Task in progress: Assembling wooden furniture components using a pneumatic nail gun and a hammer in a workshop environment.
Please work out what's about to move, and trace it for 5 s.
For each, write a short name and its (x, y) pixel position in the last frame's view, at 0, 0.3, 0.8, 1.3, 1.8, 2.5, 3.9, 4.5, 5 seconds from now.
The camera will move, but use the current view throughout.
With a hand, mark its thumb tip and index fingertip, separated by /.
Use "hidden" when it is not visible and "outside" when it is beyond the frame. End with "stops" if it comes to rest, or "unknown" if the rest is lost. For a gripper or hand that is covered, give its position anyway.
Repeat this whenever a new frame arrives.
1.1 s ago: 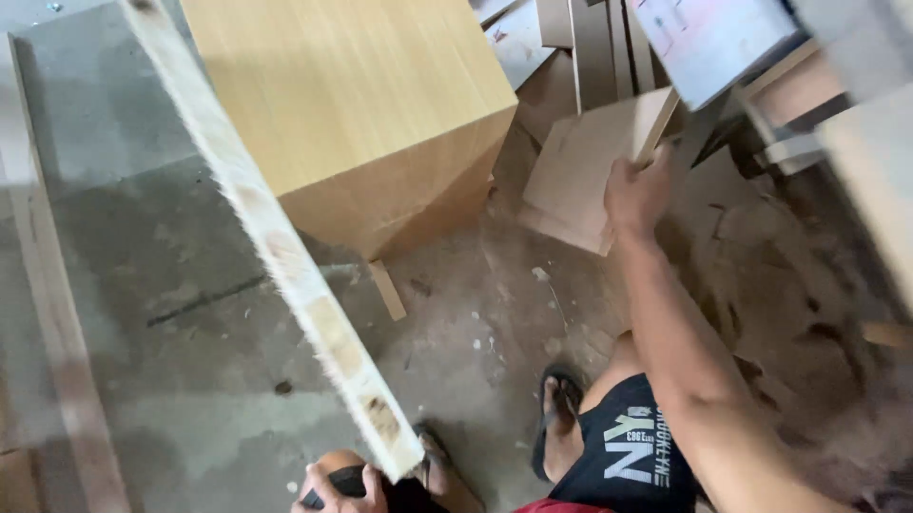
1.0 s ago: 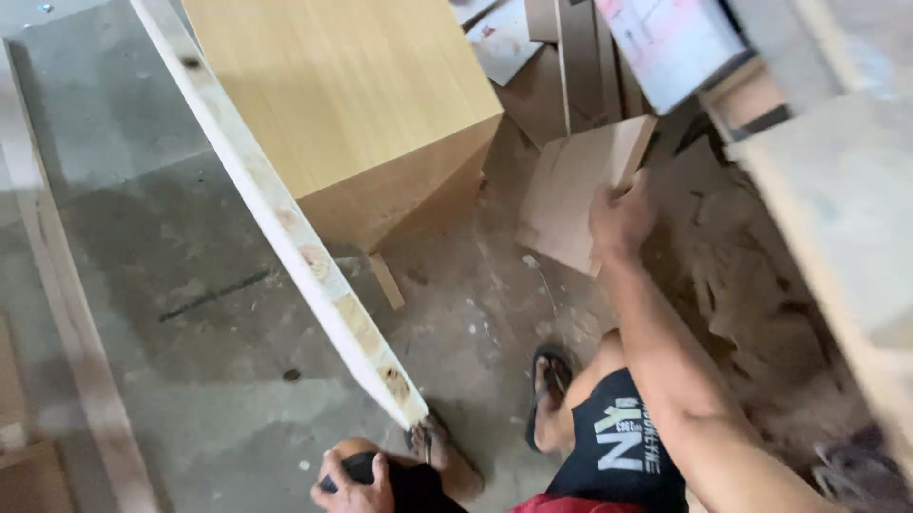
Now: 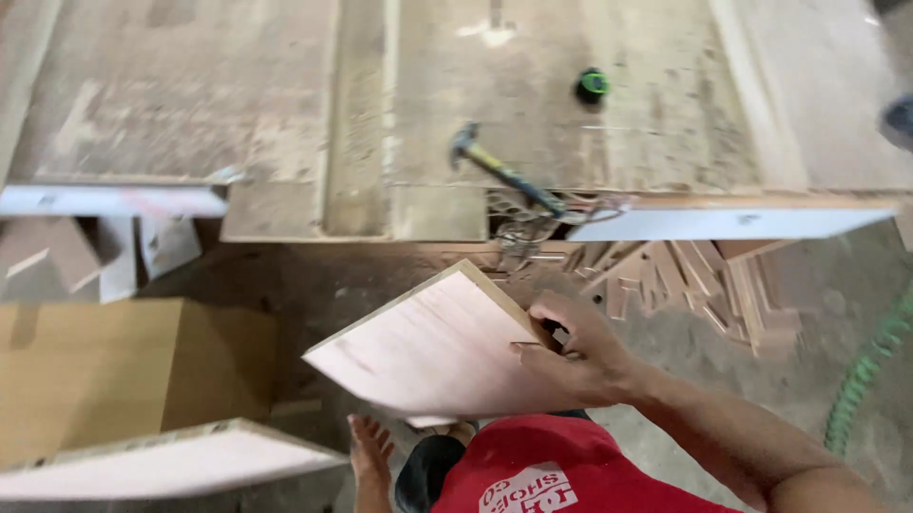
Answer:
plywood panel with dark knot mark: (435, 346) (551, 318) (772, 346) (815, 275) (781, 180) (827, 145) (819, 87) (838, 75) (829, 82)
plywood panel with thin reddish streak: (454, 376) (551, 418) (726, 437) (752, 338) (713, 219) (719, 186) (719, 172) (720, 169) (705, 159)
left hand: (349, 417)/(369, 415) (380, 385)/(392, 369) (595, 318)/(577, 331) (679, 206)/(663, 230) (688, 105)/(657, 139) (659, 87)/(638, 115) (798, 123)/(777, 118) (809, 159)/(798, 152) (792, 139)/(778, 142)
right hand: (515, 344)/(548, 346) (728, 316)/(750, 320) outside outside (892, 251)/(880, 268) outside (881, 136)/(890, 140) (884, 139)/outside (856, 170)/(898, 130)

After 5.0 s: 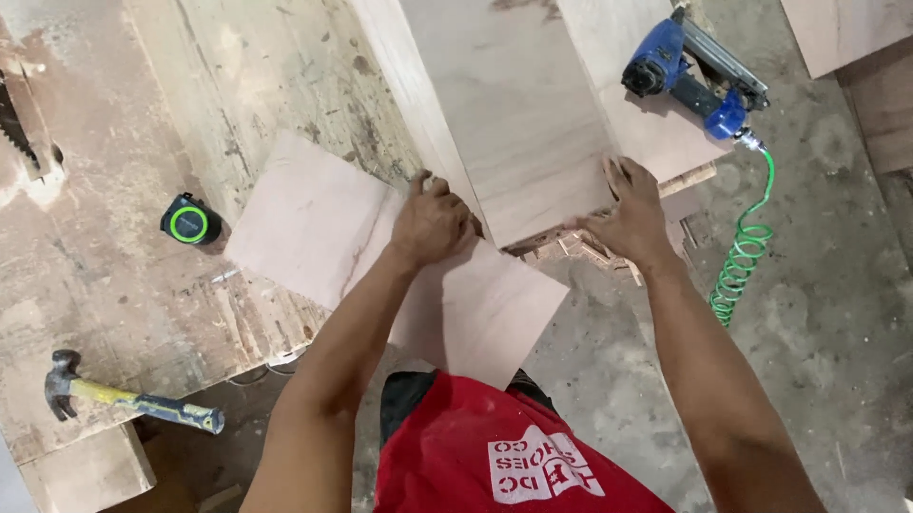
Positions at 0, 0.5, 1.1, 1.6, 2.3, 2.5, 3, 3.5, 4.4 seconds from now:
plywood panel with dark knot mark: (506, 100) (493, 82) (447, 84) (433, 82) (440, 100) (478, 92) (501, 149) (380, 277) (295, 255)
plywood panel with thin reddish streak: (388, 264) (390, 270) (390, 270) (390, 270) (390, 270) (390, 270) (390, 270) (410, 254) (451, 221)
left hand: (470, 220)/(461, 220) (486, 183)/(469, 178) (489, 183)/(472, 184) (500, 170)/(472, 158) (498, 205)/(489, 215) (514, 211)/(496, 223) (518, 315)/(483, 311) (371, 345)/(402, 352) (298, 133)/(313, 48)
right hand: (570, 224)/(606, 158) (590, 190)/(628, 154) (609, 173)/(636, 149) (624, 154)/(638, 133) (593, 166)/(614, 139) (595, 172)/(614, 143) (627, 258)/(624, 232) (577, 313)/(561, 284) (600, 510)/(563, 482)

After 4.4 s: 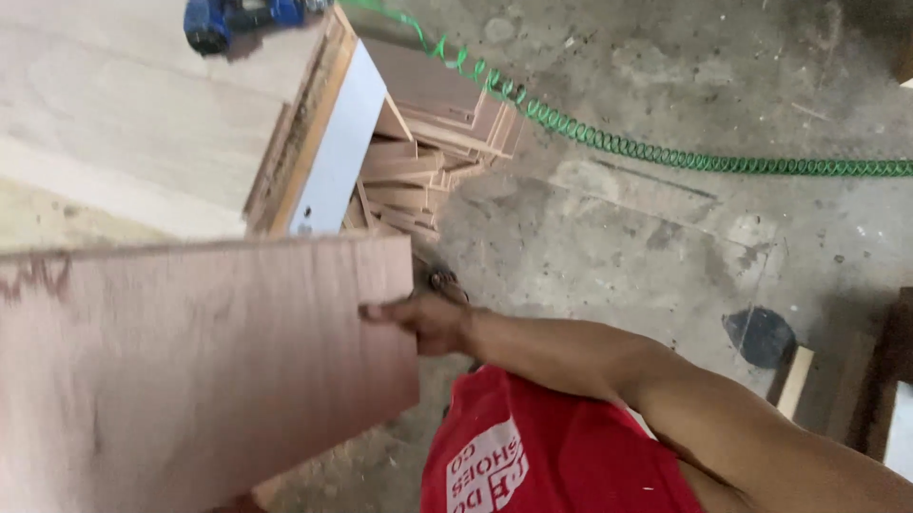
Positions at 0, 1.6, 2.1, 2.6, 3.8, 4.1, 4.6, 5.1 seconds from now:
plywood panel with dark knot mark: (185, 370) (653, 263) (483, 223) (396, 195) (396, 195) (396, 195) (396, 195) hidden
plywood panel with thin reddish streak: (200, 245) (678, 266) (483, 214) hidden hidden hidden hidden hidden
right hand: (370, 313)/(352, 323) (662, 265)/(691, 248) (476, 212)/(481, 204) (601, 273)/(601, 276) (428, 313)/(423, 309) (290, 301)/(285, 284) (227, 222)/(228, 196) (73, 395)/(46, 374)

